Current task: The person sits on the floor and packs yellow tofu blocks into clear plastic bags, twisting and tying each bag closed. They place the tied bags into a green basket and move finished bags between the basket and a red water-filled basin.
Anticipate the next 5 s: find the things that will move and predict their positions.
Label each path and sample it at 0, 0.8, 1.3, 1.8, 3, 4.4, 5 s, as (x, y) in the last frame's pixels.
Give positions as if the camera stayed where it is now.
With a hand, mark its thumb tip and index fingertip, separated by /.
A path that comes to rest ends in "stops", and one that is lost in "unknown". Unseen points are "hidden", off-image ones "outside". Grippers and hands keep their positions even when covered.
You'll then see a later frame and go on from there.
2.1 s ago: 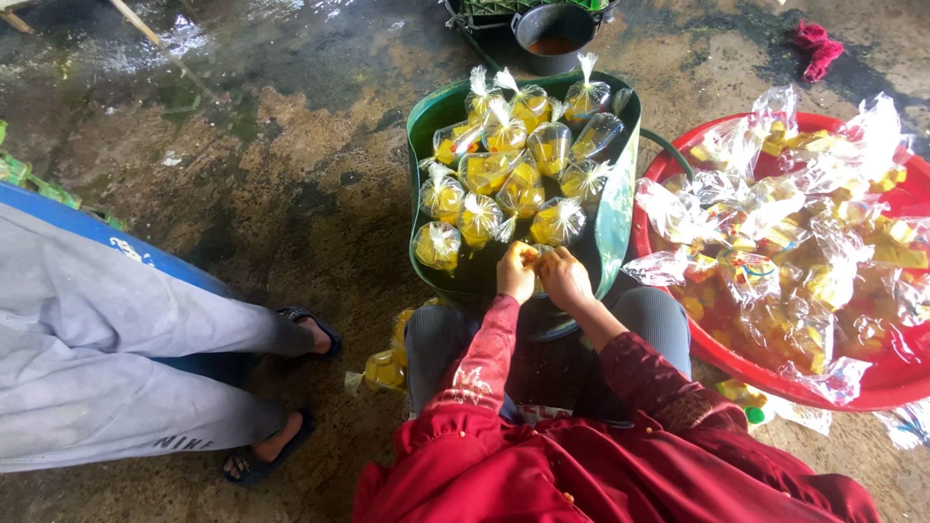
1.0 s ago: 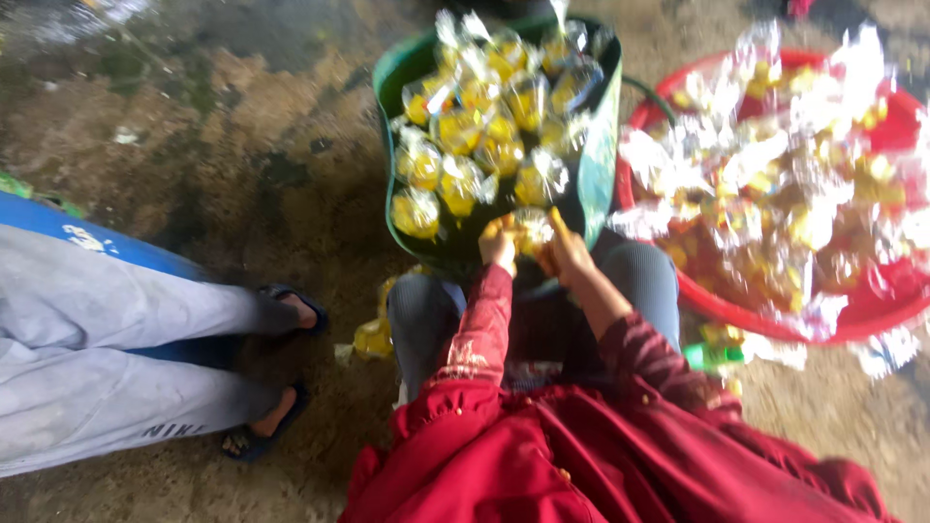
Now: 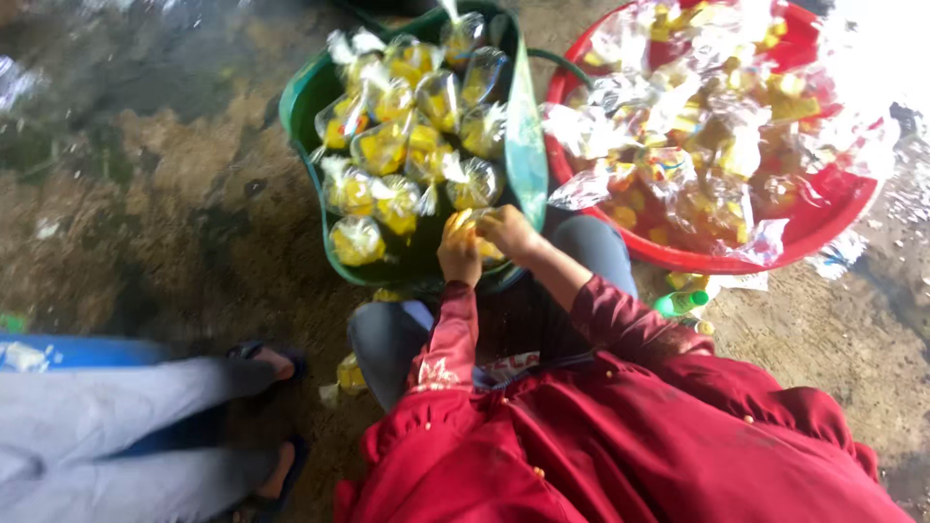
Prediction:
clear plastic bag of yellow tofu: (480, 235) (456, 246) (449, 249) (442, 247) (432, 240) (439, 270) (439, 270)
clear plastic bag of yellow tofu: hidden (642, 131) (651, 127) (649, 184) (621, 208) (706, 209) (752, 269)
left hand: (473, 229)/(471, 219) (476, 241)/(446, 222) (467, 242)/(433, 224) (466, 236)/(437, 218) (459, 231)/(438, 214) (662, 265)/(675, 268) (708, 232)/(769, 241)
right hand: (478, 236)/(476, 232) (600, 142)/(606, 116) (682, 74)/(672, 75) (677, 157)/(682, 151) (606, 217)/(628, 185) (749, 160)/(740, 164) outside

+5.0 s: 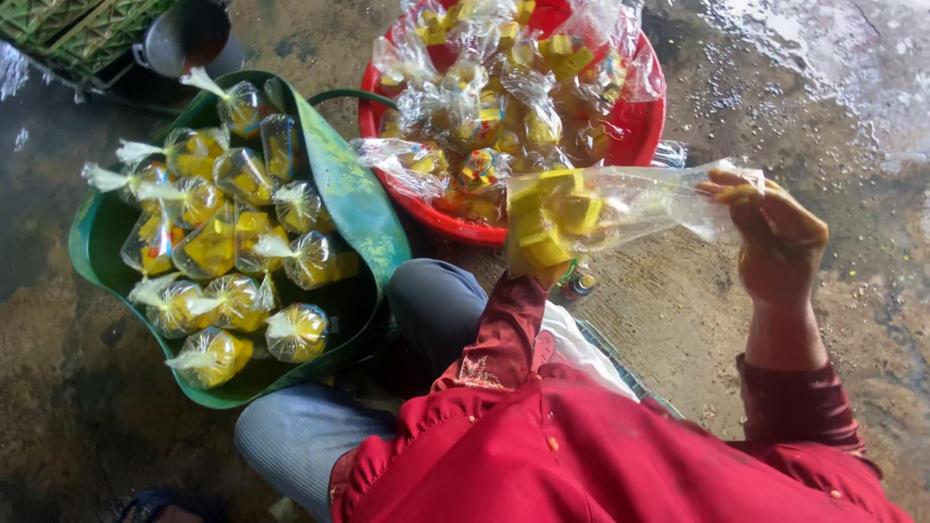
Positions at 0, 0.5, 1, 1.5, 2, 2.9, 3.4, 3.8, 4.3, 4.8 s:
clear plastic bag of yellow tofu: (559, 218) (559, 232) (575, 239) (627, 255) (621, 225) (479, 178) (451, 176) (435, 167) (436, 169) (454, 176)
left hand: (522, 197)/(569, 185) (509, 202)/(564, 189) (517, 201)/(579, 198) (596, 208)/(612, 211) (569, 216)/(568, 197) (420, 189)/(462, 162) (399, 189)/(435, 165) (386, 182)/(420, 156) (394, 179)/(423, 156) (411, 182)/(439, 163)
right hand: (733, 200)/(724, 194) (726, 270)/(723, 261) (691, 273)/(689, 269) (682, 249)/(634, 226) (670, 208)/(624, 211) (599, 174)/(586, 173) (549, 273)/(559, 278) (540, 271)/(550, 274) (537, 278)/(545, 278) (572, 237)/(550, 247)

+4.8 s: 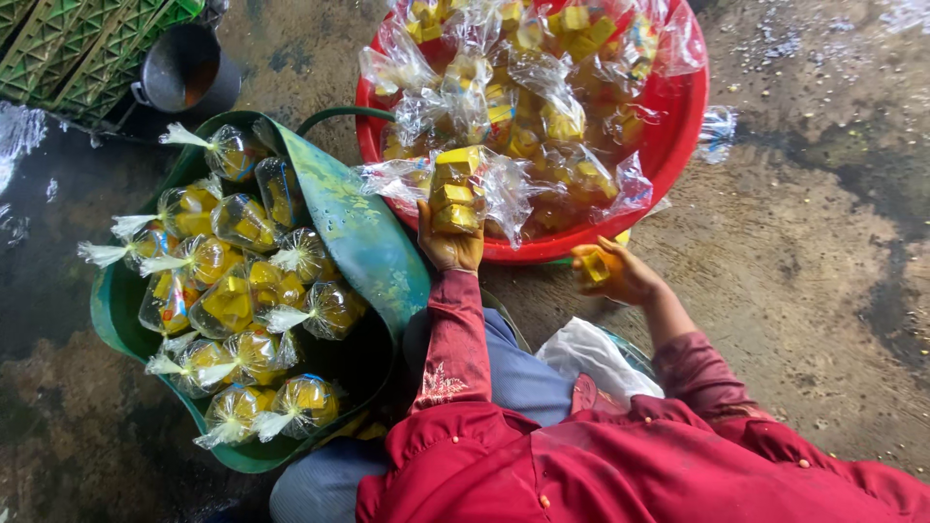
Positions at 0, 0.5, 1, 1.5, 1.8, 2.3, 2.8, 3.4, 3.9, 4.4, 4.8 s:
clear plastic bag of yellow tofu: (461, 192) (471, 199) (496, 189) (506, 190) (508, 189) (507, 185) (502, 185) (503, 185) (526, 192) (541, 197) (558, 215)
yellow tofu block: (594, 266) (589, 224) (539, 237) (557, 247) (578, 242) (544, 215) hidden hidden hidden hidden hidden
left hand: (415, 205)/(443, 179) (444, 200)/(454, 183) (521, 207)/(524, 204) (520, 211)/(529, 203) (511, 217)/(517, 211) (526, 221)/(531, 194) (488, 221)/(489, 208) (483, 220)/(482, 211) (562, 260)/(565, 253) (594, 253)/(605, 243) (551, 207)/(569, 188)
right hand: (602, 239)/(578, 250) (592, 197)/(585, 207) (526, 226)/(523, 224) (549, 218)/(533, 217) (575, 211)/(564, 214) (555, 207)/(546, 198) (512, 219)/(512, 192) (517, 227)/(525, 186) (582, 179)/(579, 195) (549, 136)/(547, 145) (717, 168)/(698, 168)

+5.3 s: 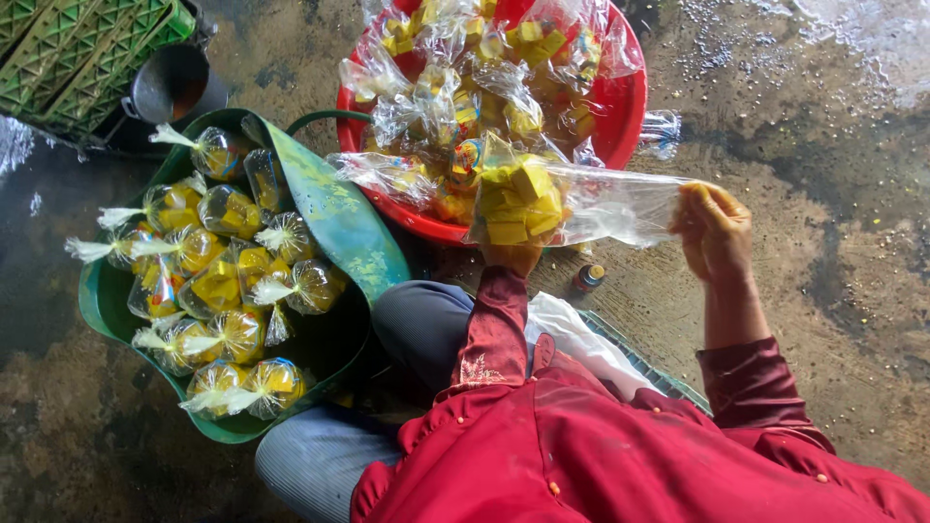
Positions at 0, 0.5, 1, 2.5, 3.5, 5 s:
clear plastic bag of yellow tofu: (523, 200) (562, 204) (642, 220) (610, 187) (563, 194) (529, 213)
left hand: (495, 196)/(516, 177) (518, 198)/(548, 181) (606, 210)/(598, 193) (522, 230)/(537, 233) (514, 226)/(537, 232) (507, 233)/(510, 217)
right hand: (699, 192)/(685, 189) (691, 210)/(701, 204) (682, 219)/(647, 192) (642, 174)/(609, 166) (598, 177)/(560, 170) (561, 190)/(522, 191)

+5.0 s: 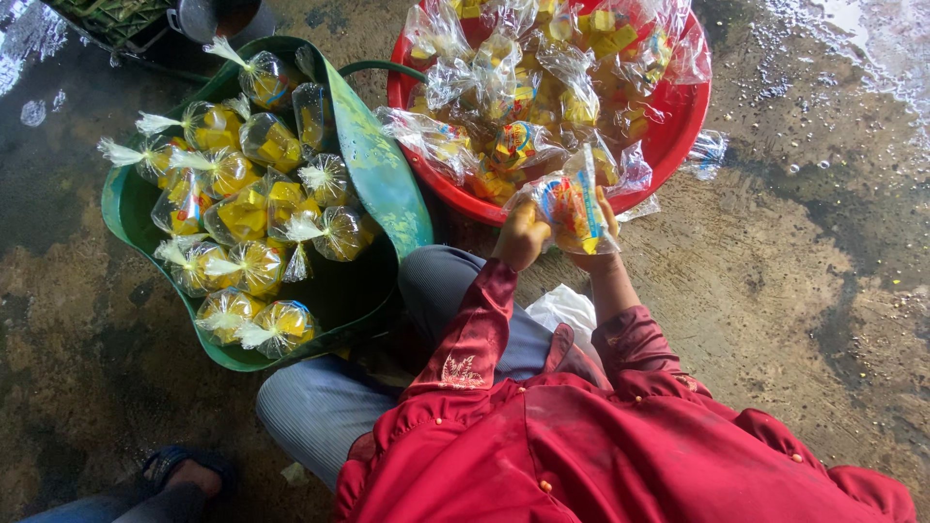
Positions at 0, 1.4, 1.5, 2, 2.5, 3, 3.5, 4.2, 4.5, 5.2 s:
clear plastic bag of yellow tofu: (571, 208) (325, 207) (314, 229) (339, 266) (358, 266) (331, 267) (318, 268) (336, 255) (332, 251) (376, 182)
left hand: (545, 223)/(551, 208) (194, 150)/(195, 144) (221, 155)/(225, 149) (336, 263)/(335, 261) (330, 275)/(334, 274) (277, 243)/(281, 241) (289, 266)/(218, 252) (328, 226)/(315, 212) (327, 218)/(318, 211) (261, 168)/(271, 164)
right hand: (607, 190)/(568, 184) (367, 146)/(317, 177) (354, 173)/(325, 199) (347, 242)/(337, 237) (359, 278)/(359, 272) (326, 235)/(316, 226) (279, 254)/(278, 244) (336, 222)/(335, 217) (335, 180)/(357, 188) (304, 195)/(294, 198)

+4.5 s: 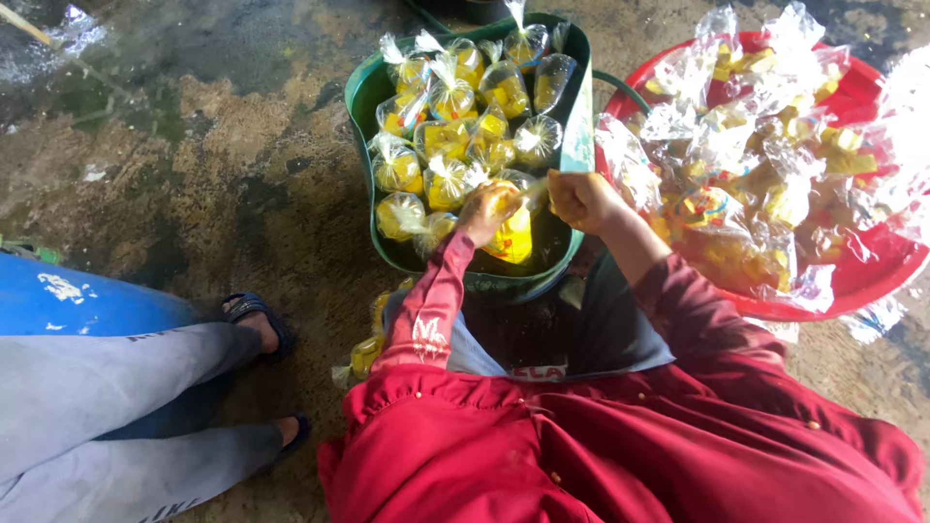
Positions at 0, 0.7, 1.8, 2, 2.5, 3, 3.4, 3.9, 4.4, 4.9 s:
clear plastic bag of yellow tofu: (509, 228) (644, 199) (504, 219) (509, 213) (511, 218) (508, 219) (510, 233) (502, 231) (494, 234) (510, 234)
left hand: (524, 200)/(518, 189) (585, 140)/(588, 141) (493, 191)/(489, 187) (497, 201)/(491, 202) (512, 204)/(501, 194) (513, 202)/(501, 186) (512, 206)/(500, 188) (498, 216)/(488, 195) (484, 212)/(478, 197) (504, 222)/(509, 216)
right hand: (548, 172)/(565, 188) (554, 174)/(544, 173) (495, 199)/(501, 195) (498, 209)/(501, 200) (509, 210)/(506, 203) (512, 211)/(512, 210) (511, 207)/(509, 204) (501, 214)/(506, 219) (496, 234)/(509, 240) (503, 222)/(505, 232)

